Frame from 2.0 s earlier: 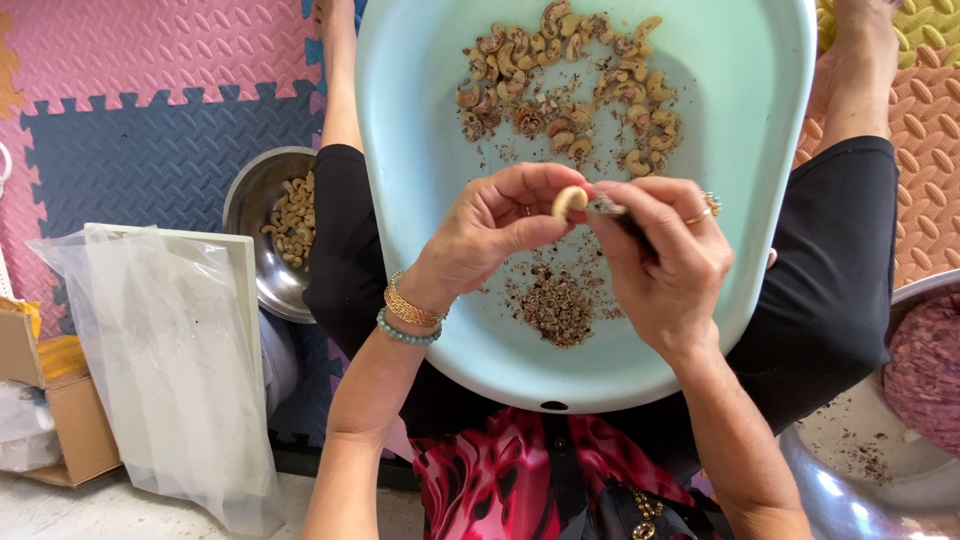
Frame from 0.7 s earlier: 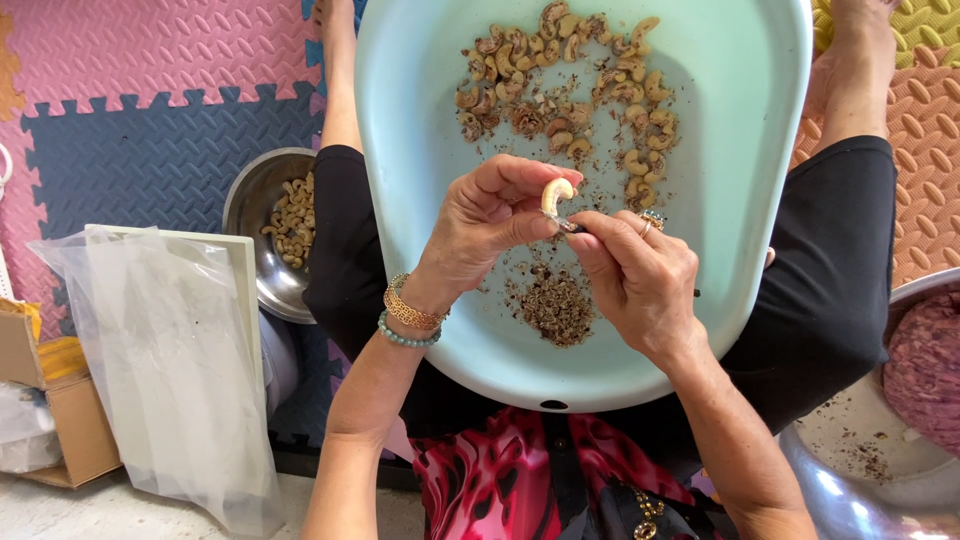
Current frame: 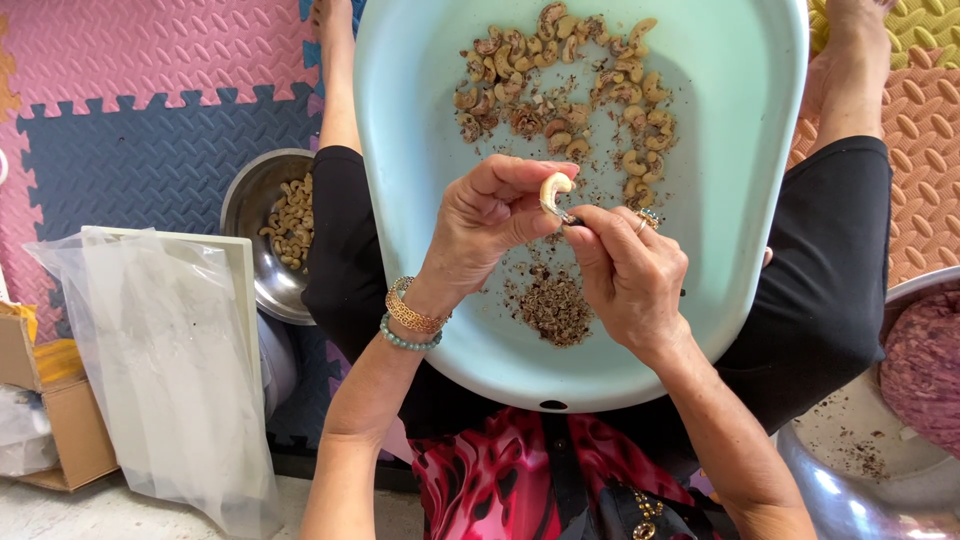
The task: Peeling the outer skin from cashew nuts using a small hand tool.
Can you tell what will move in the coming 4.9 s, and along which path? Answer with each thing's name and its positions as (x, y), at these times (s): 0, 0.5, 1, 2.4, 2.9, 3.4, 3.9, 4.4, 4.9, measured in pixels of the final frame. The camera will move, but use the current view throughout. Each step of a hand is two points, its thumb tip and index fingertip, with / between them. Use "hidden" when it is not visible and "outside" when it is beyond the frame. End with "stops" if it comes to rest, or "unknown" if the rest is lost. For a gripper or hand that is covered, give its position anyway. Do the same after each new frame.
small black-handled peeling knife: (574, 222) (575, 220) (576, 217) (574, 219) (575, 220) (579, 213) stops
right hand: (582, 231)/(570, 219) (579, 229)/(573, 214) (581, 229)/(576, 214) (581, 227)/(568, 220) (582, 231)/(571, 217) (579, 221)/(575, 204) (586, 213)/(584, 196) (585, 219)/(576, 209) (581, 218)/(576, 201)

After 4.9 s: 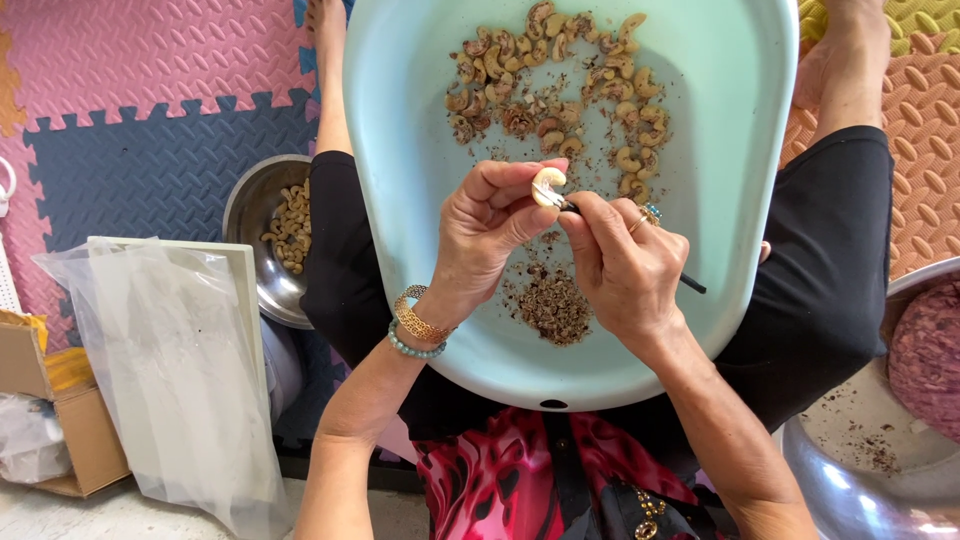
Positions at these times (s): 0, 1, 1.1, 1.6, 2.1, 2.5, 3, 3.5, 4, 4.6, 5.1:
small black-handled peeling knife: (571, 207) (576, 198) (578, 198) (579, 201) (574, 207) (574, 200) (572, 204) (590, 194) (571, 205) (571, 209) (567, 218)
left hand: (549, 215)/(535, 172) (556, 217)/(536, 174) (557, 217)/(541, 169) (547, 212)/(540, 161) (548, 209)/(538, 162) (543, 202)/(536, 155) (539, 206)/(530, 145) (536, 204)/(532, 153) (515, 183)/(536, 154) (531, 195)/(543, 158) (530, 199)/(535, 160)
right hand: (572, 218)/(568, 201) (578, 206)/(577, 189) (582, 207)/(576, 195) (582, 208)/(572, 198) (581, 213)/(572, 206) (580, 208)/(568, 200) (580, 213)/(565, 204) (601, 199)/(577, 200) (581, 213)/(560, 213) (582, 218)/(571, 208) (573, 227)/(566, 214)

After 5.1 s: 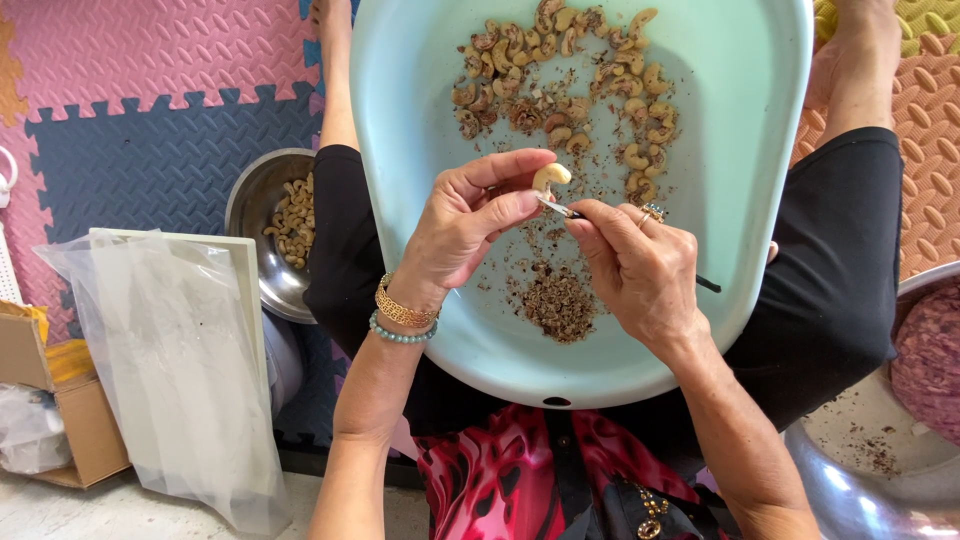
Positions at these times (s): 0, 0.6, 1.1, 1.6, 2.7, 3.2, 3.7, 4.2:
small black-handled peeling knife: (574, 214) (575, 213) (575, 212) (578, 208) (597, 195) (623, 215) (621, 212) (619, 196)
large pale cashew nut: (549, 177) (551, 176) (549, 172) (551, 171) (552, 172) (581, 185) (576, 186) (572, 192)
left hand: (538, 195)/(543, 155) (537, 193)/(541, 156) (536, 187)/(539, 153) (533, 187)/(539, 156) (531, 188)/(543, 161) (566, 205)/(566, 172) (561, 198)/(566, 167) (549, 205)/(561, 178)
right hand: (580, 223)/(573, 211) (584, 219)/(573, 211) (583, 220)/(574, 212) (582, 216)/(578, 202) (603, 203)/(583, 199) (587, 193)/(589, 194) (587, 201)/(584, 198) (583, 203)/(584, 205)

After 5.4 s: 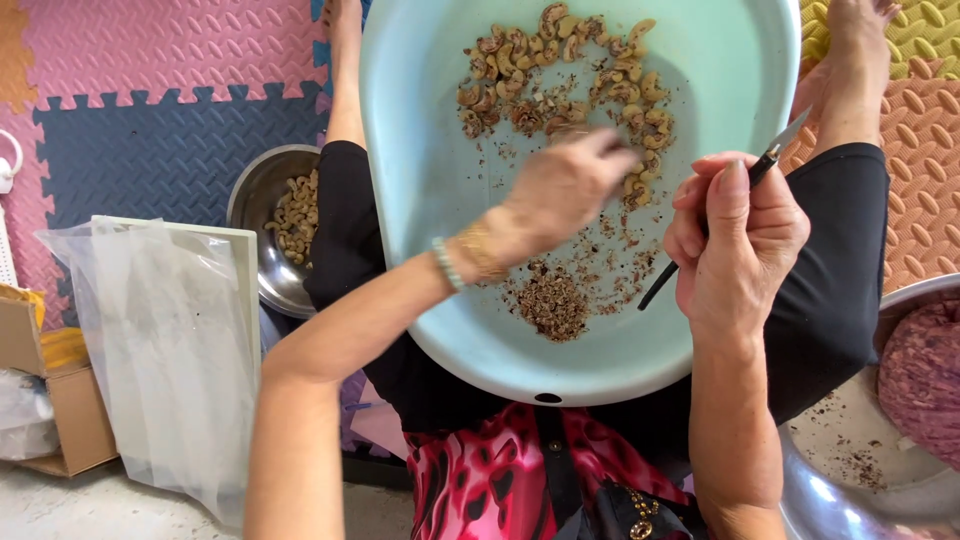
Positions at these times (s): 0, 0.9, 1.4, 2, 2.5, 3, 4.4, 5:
small black-handled peeling knife: (744, 180) (655, 200) (625, 188) (594, 196) (592, 194) (585, 200) (596, 188) (592, 192)
curved cashew nut: hidden (593, 183) (579, 175) (564, 172) (561, 174) (560, 177) (563, 166) (561, 176)
left hand: (609, 167)/(634, 160) (593, 187)/(597, 163) (576, 188)/(579, 155) (561, 191)/(561, 155) (558, 193)/(560, 160) (558, 198)/(557, 155) (559, 180)/(558, 146) (551, 184)/(564, 160)
right hand: (731, 166)/(698, 175) (600, 192)/(608, 181) (630, 199)/(624, 180) (606, 202)/(589, 188) (605, 199)/(586, 190) (597, 203)/(581, 202) (610, 197)/(593, 187) (608, 196)/(589, 187)

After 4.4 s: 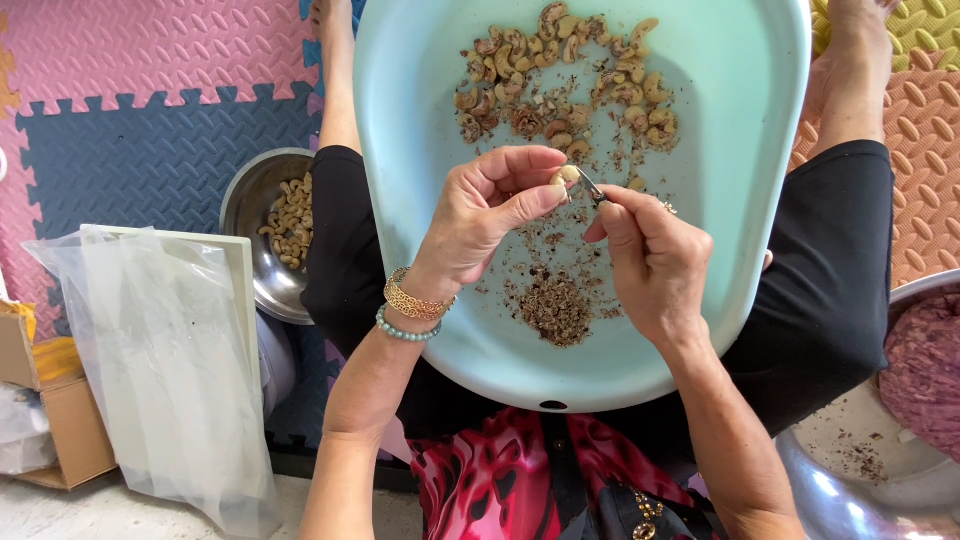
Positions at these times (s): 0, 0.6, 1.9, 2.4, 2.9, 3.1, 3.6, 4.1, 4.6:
small black-handled peeling knife: (598, 197) (594, 201) (598, 205) (598, 210) (631, 189) (723, 172) (727, 170) (723, 169) (634, 187)
curved cashew nut: (564, 175) (563, 186) (557, 184) (551, 182) (551, 187) (365, 182) hidden hidden hidden
left hand: (561, 190)/(559, 155) (553, 195)/(565, 169) (549, 194)/(569, 162) (558, 203)/(564, 167) (534, 170)/(552, 176) (343, 170)/(351, 168) (349, 189)/(344, 186) (633, 166)/(630, 198) (585, 211)/(598, 172)
right hand: (613, 207)/(595, 195) (611, 205)/(591, 196) (606, 209)/(595, 199) (599, 212)/(593, 194) (638, 193)/(625, 177) (727, 180)/(707, 164) (734, 181)/(714, 162) (730, 177)/(702, 159) (642, 195)/(629, 182)

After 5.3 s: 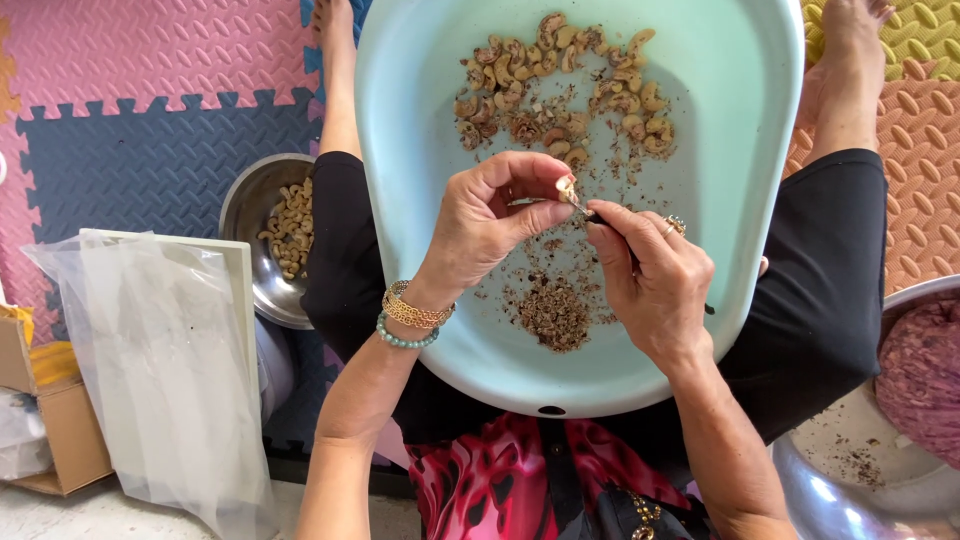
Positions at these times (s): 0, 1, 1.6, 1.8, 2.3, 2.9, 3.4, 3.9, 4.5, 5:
small cashew piece with brown skin: (567, 187) (561, 186) (559, 189) (559, 193) (555, 196) stops
left hand: (572, 213)/(564, 170) (563, 210)/(555, 169) (560, 209)/(551, 172) (557, 215)/(550, 171) (558, 210)/(546, 182) (558, 211)/(544, 186) (555, 209)/(543, 174) (550, 209)/(542, 177) (546, 202)/(544, 169) (550, 207)/(547, 177)

